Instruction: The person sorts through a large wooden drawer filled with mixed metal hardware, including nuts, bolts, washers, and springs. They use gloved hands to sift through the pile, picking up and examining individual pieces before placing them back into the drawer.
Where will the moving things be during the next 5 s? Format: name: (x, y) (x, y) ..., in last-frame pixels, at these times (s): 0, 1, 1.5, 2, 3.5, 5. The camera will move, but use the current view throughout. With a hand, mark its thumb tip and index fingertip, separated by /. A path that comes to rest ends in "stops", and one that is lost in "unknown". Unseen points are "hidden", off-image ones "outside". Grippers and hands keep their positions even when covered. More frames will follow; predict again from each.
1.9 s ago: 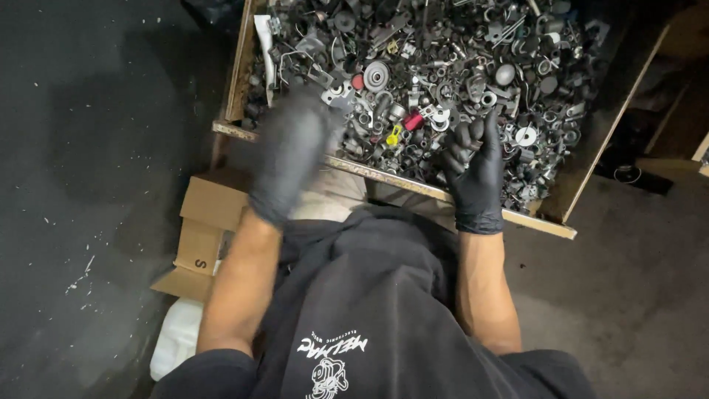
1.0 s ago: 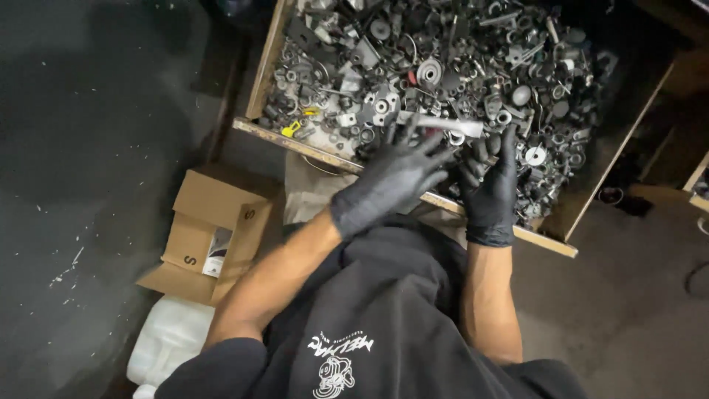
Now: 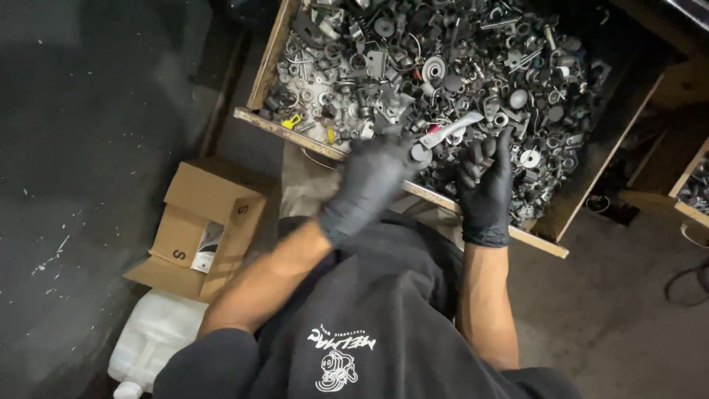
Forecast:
flattened white tube: (451, 130) (460, 127) stops
handful of small metal parts: (479, 161) (434, 133) (415, 125) (418, 126) (446, 128) (420, 126)
left hand: (410, 167)/(402, 142) (392, 98)/(390, 92) (300, 107)/(300, 110) (325, 108)/(314, 87) (311, 42)/(318, 39) (274, 54)/(283, 49)
right hand: (509, 130)/(489, 154) (465, 116)/(433, 108) (444, 93)/(423, 119) (442, 93)/(421, 116) (475, 97)/(458, 126) (446, 90)/(427, 113)

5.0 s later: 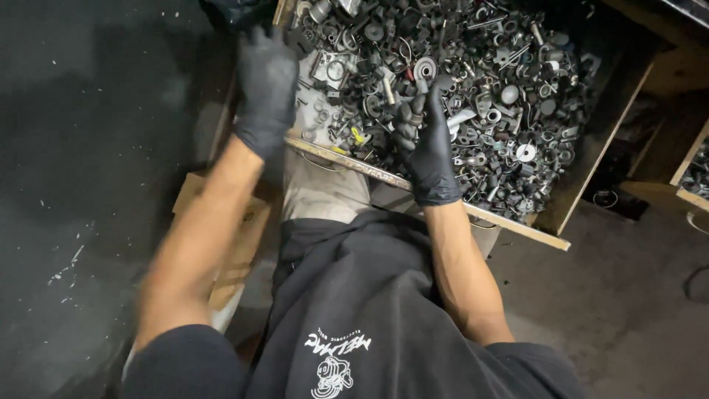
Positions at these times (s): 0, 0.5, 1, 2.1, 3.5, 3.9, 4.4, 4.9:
silver metal pin: (388, 89) (388, 89) (388, 89) (388, 89) hidden (386, 117) stops
left hand: (270, 61)/(279, 56) (286, 85)/(291, 89) (297, 81)/(318, 86) (384, 59)/(331, 8) (404, 75)/(382, 9) (390, 143)/(377, 89) (317, 9)/(327, 14) (312, 24)/(319, 23)
right hand: (435, 83)/(418, 107) (434, 86)/(421, 110) (433, 86)/(419, 108) (427, 83)/(411, 91) (430, 86)/(418, 103) (436, 84)/(421, 107) stops

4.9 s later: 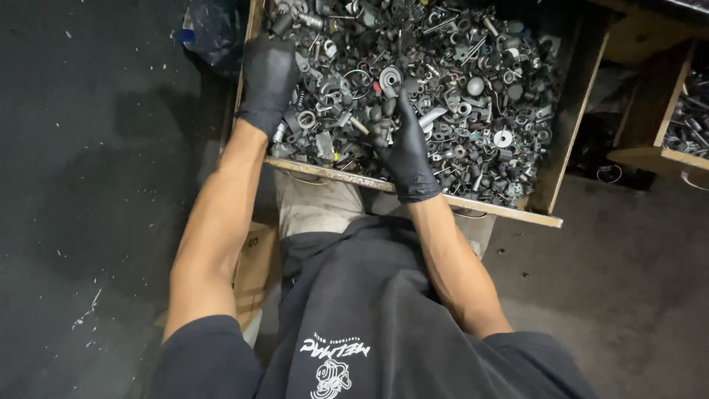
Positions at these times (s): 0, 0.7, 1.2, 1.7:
left hand: (283, 52)/(289, 51) (388, 120)/(389, 102) (298, 46)/(313, 47) (308, 47)/(312, 48)
right hand: (402, 87)/(391, 110) (412, 85)/(383, 98) (402, 89)/(391, 109) (402, 90)/(386, 104)

